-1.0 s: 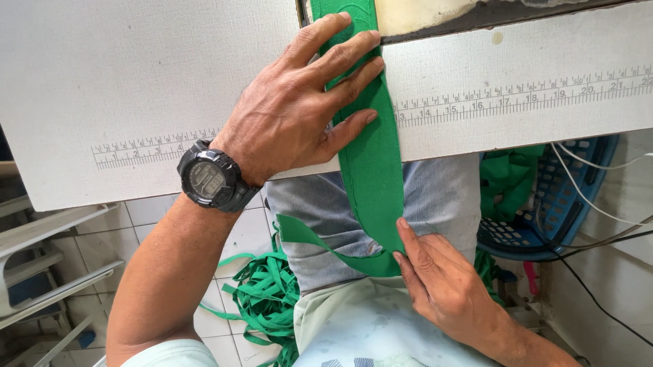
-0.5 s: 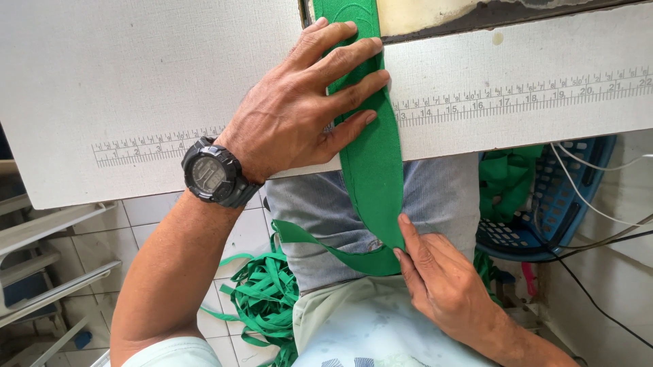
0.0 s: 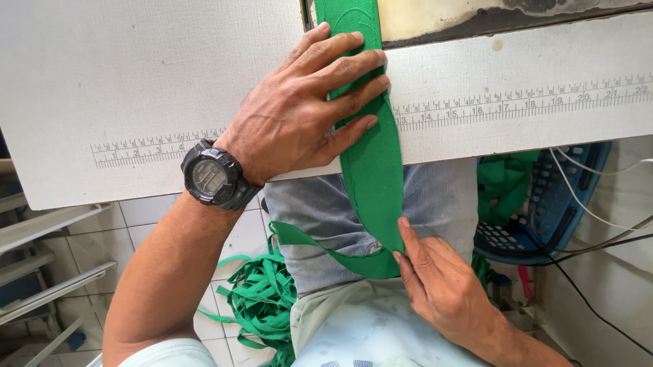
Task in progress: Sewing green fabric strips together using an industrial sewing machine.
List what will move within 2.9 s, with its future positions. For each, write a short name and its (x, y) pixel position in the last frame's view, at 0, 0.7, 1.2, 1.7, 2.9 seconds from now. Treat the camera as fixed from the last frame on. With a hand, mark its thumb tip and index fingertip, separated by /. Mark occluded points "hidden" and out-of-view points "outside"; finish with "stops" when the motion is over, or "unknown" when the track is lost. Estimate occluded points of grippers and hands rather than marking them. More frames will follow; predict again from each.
long green fabric strip: (371, 153) (367, 111) (376, 143) (377, 160) (373, 164)
left hand: (375, 121)/(385, 84) (373, 71)/(380, 31) (378, 118)/(404, 80) (377, 125)/(411, 84) (369, 127)/(390, 86)
right hand: (397, 257)/(404, 224) (398, 226)/(403, 184) (387, 242)/(388, 233) (393, 274)/(395, 239) (396, 281)/(399, 242)

